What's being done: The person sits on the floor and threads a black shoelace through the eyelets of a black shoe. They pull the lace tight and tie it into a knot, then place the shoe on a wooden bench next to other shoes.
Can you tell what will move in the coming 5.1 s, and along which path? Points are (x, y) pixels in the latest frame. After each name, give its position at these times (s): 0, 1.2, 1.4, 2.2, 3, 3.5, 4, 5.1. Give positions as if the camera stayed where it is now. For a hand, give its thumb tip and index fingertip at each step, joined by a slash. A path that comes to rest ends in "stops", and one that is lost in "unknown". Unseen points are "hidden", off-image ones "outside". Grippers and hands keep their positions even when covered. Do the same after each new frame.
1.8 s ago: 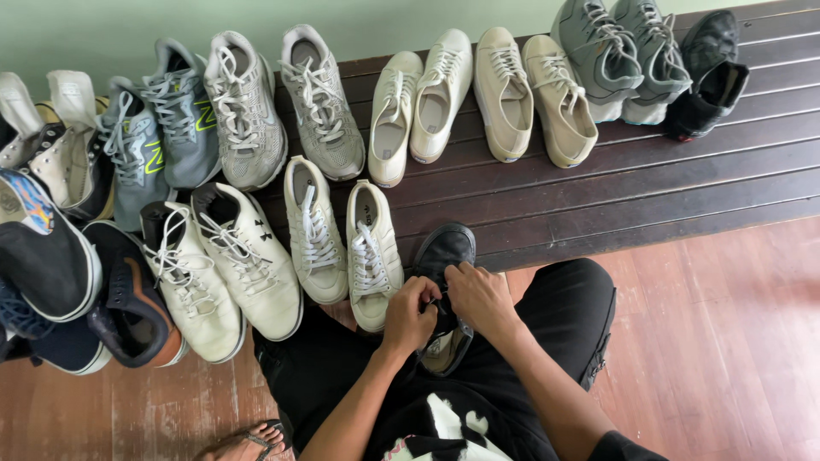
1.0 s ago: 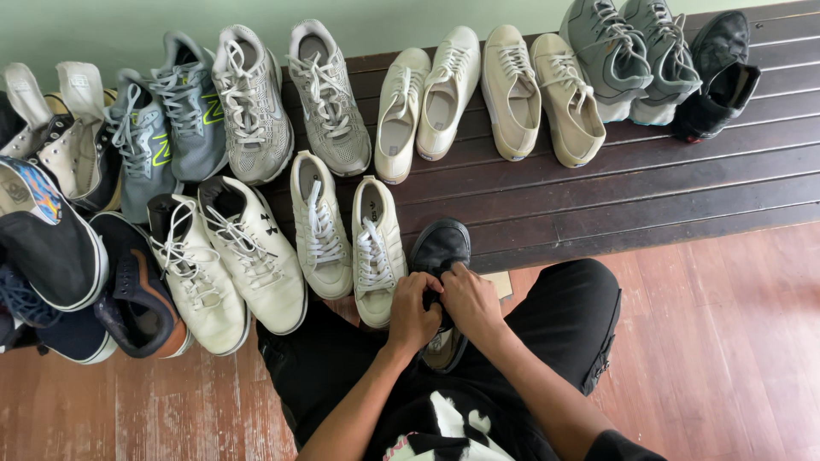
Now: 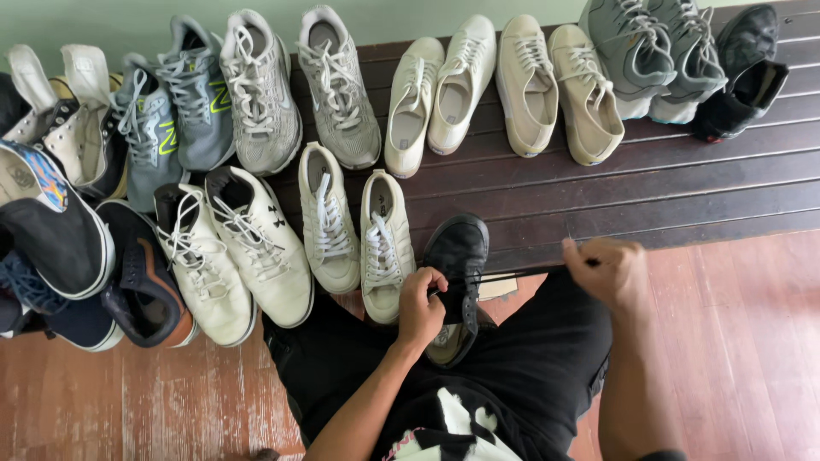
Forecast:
black shoelace: (515, 273) (548, 223) (548, 223) (537, 235) (543, 235) (540, 235) (539, 242) (500, 274)
left hand: (430, 303)/(441, 294) (448, 281)/(446, 283) (444, 282)/(443, 282) (428, 294)/(441, 288) (448, 292)/(449, 275) (447, 294)/(450, 277) (448, 291)/(450, 281) (441, 265)/(433, 272)
right hand: (565, 246)/(592, 279) (454, 310)/(460, 272) (450, 309)/(460, 271) (457, 299)/(445, 279) (442, 292)/(452, 294) (446, 292)/(452, 296) (448, 295)/(454, 303) (450, 330)/(479, 282)

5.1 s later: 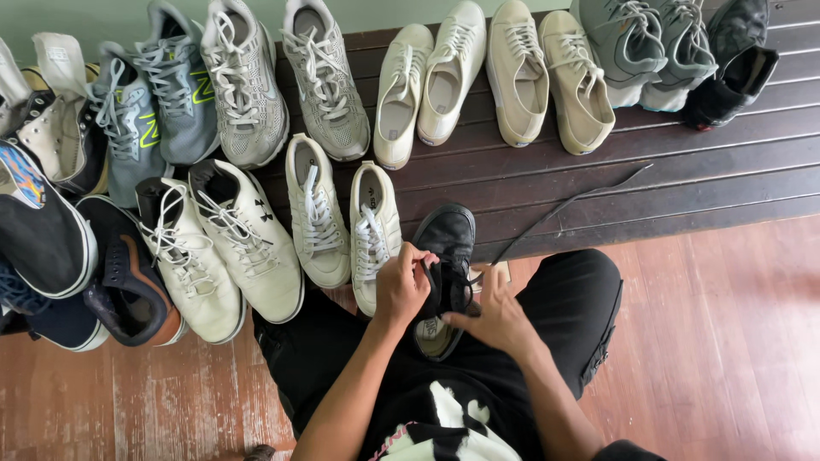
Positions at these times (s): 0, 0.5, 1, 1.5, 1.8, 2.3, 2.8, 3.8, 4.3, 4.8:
black low-top sneaker: (443, 279) (446, 247) (442, 248) (442, 252) (445, 255) (445, 254) (447, 248) (448, 249) (450, 250) (453, 257)
black shoelace: (493, 262) (484, 247) (477, 252) (460, 258) (448, 225) (444, 225) (460, 242) (441, 257) (440, 254) (439, 261)
left hand: (433, 254)/(426, 261) (444, 252)/(434, 261) (441, 276)/(434, 276) (433, 258)/(417, 221) (440, 228)/(435, 224) (450, 246)/(429, 214) (427, 237)/(429, 220) (439, 221)/(429, 223) (439, 227)/(432, 229) (453, 244)/(445, 231)
right hand: (443, 319)/(472, 271) (478, 272)/(487, 248) (437, 290)/(470, 241) (454, 235)/(441, 230) (441, 204)/(433, 218) (438, 265)/(434, 216) (487, 259)/(492, 230) (446, 242)/(448, 219) (446, 243)/(441, 222) (453, 242)/(454, 230)

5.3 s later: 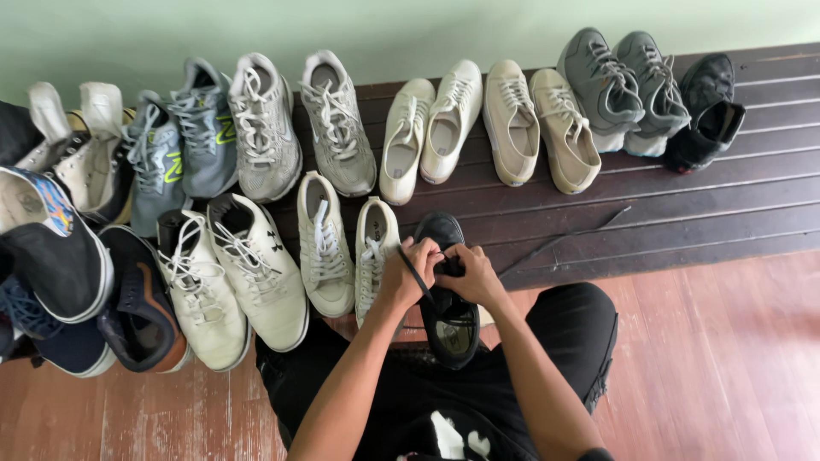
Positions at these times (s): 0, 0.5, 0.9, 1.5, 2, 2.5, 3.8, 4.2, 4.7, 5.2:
black shoelace: (433, 295) (432, 286) (430, 284) (431, 261) (431, 261) (423, 248) (428, 264) (485, 246) (594, 226) (520, 244)
left hand: (441, 254)/(433, 256) (445, 273)/(440, 258) (433, 245)/(428, 248) (439, 259)/(436, 258) (447, 260)/(441, 258) (434, 250)/(434, 246) (440, 272)/(451, 256) (436, 268)/(450, 258) (435, 269)/(447, 265) (438, 274)/(435, 226)
right hand: (435, 282)/(447, 257) (438, 256)/(440, 253) (441, 264)/(454, 248) (441, 236)/(446, 229) (438, 238)/(440, 235) (444, 247)/(441, 246) (451, 276)/(458, 266) (550, 206)/(556, 217) (687, 174)/(684, 207) (448, 259)/(448, 242)

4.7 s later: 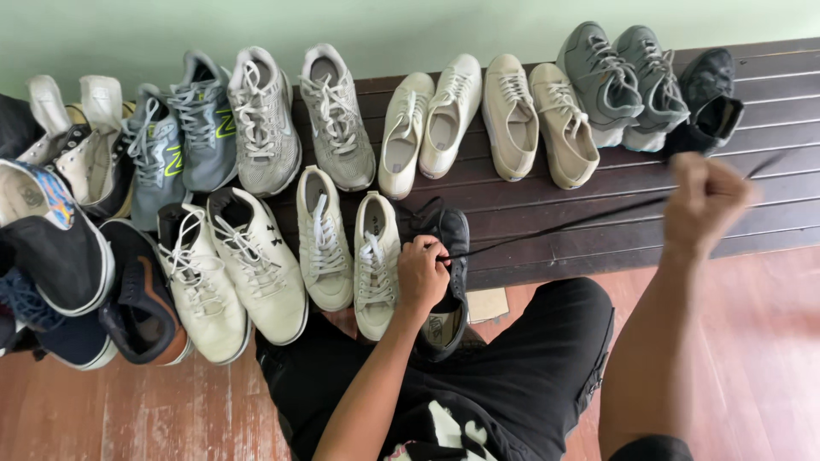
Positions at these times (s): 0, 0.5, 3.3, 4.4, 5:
black low-top sneaker: (443, 283) (440, 283) (442, 262) (442, 252) (442, 252)
black shoelace: (589, 219) (517, 238) (791, 127) (467, 302) (494, 318)
left hand: (432, 263)/(444, 259) (434, 268)/(432, 220) (449, 227)/(437, 215) (430, 277)/(434, 302) (430, 282)/(446, 294)
right hand: (682, 167)/(679, 200) (445, 253)/(445, 237) (779, 146)/(757, 154) (512, 324)/(500, 338) (525, 304)/(507, 312)

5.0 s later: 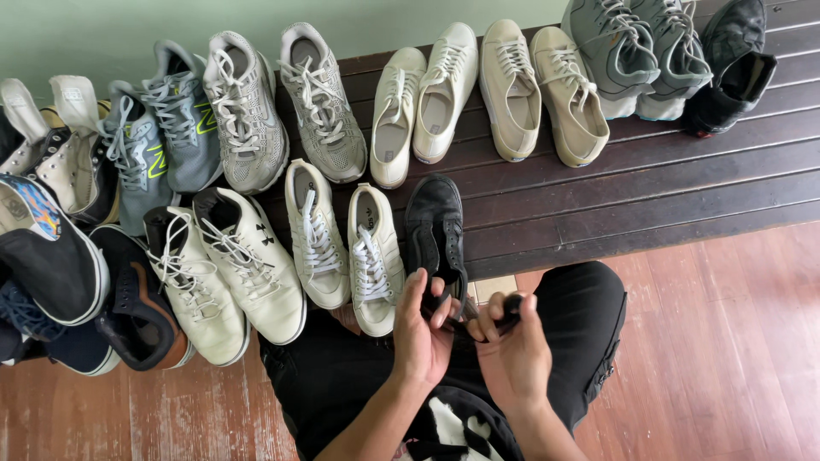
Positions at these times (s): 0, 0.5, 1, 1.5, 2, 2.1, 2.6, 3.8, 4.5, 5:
black shoelace: (493, 312) (473, 360) (506, 304) (454, 319) hidden hidden hidden hidden hidden hidden
left hand: (424, 276)/(442, 289) (473, 361)/(465, 352) (430, 287)/(428, 290) (433, 238)/(438, 239) (427, 229)/(425, 215) (424, 241)/(419, 227) (416, 318)/(408, 312) (447, 330)/(442, 306) (439, 331)/(441, 312) (438, 333)/(423, 297)
right hand: (527, 295)/(507, 305) (459, 339)/(450, 336) (484, 308)/(473, 292) (466, 332)/(449, 310) (429, 303)/(440, 255) (432, 302)/(434, 249) (447, 304)/(446, 310) (432, 268)/(429, 223) (437, 283)/(438, 274) (458, 310)/(436, 294)

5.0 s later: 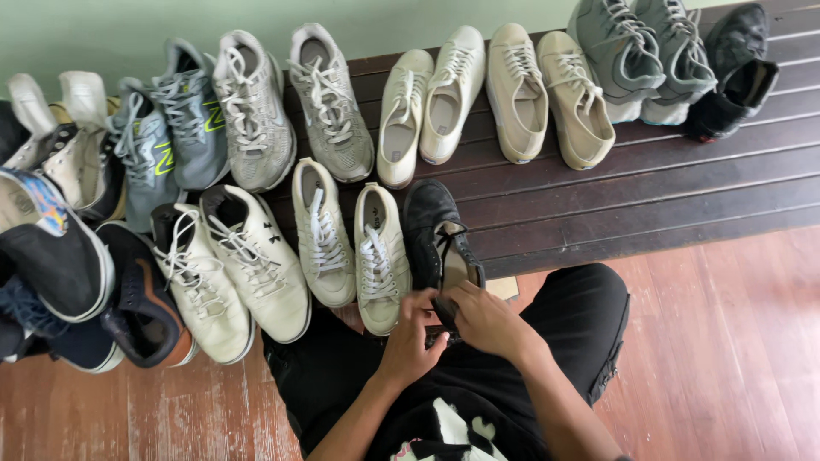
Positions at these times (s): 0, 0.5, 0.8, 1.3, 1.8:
black low-top sneaker: (439, 254) (504, 258) (688, 224) outside outside
left hand: (445, 333)/(431, 297) (469, 326)/(466, 288) (464, 245)/(459, 248) (458, 233)/(452, 245) (459, 232)/(453, 245)
right hand: (466, 311)/(444, 295) (516, 330)/(531, 317) (655, 292)/(685, 292) (817, 138)/outside (703, 149)/(726, 113)

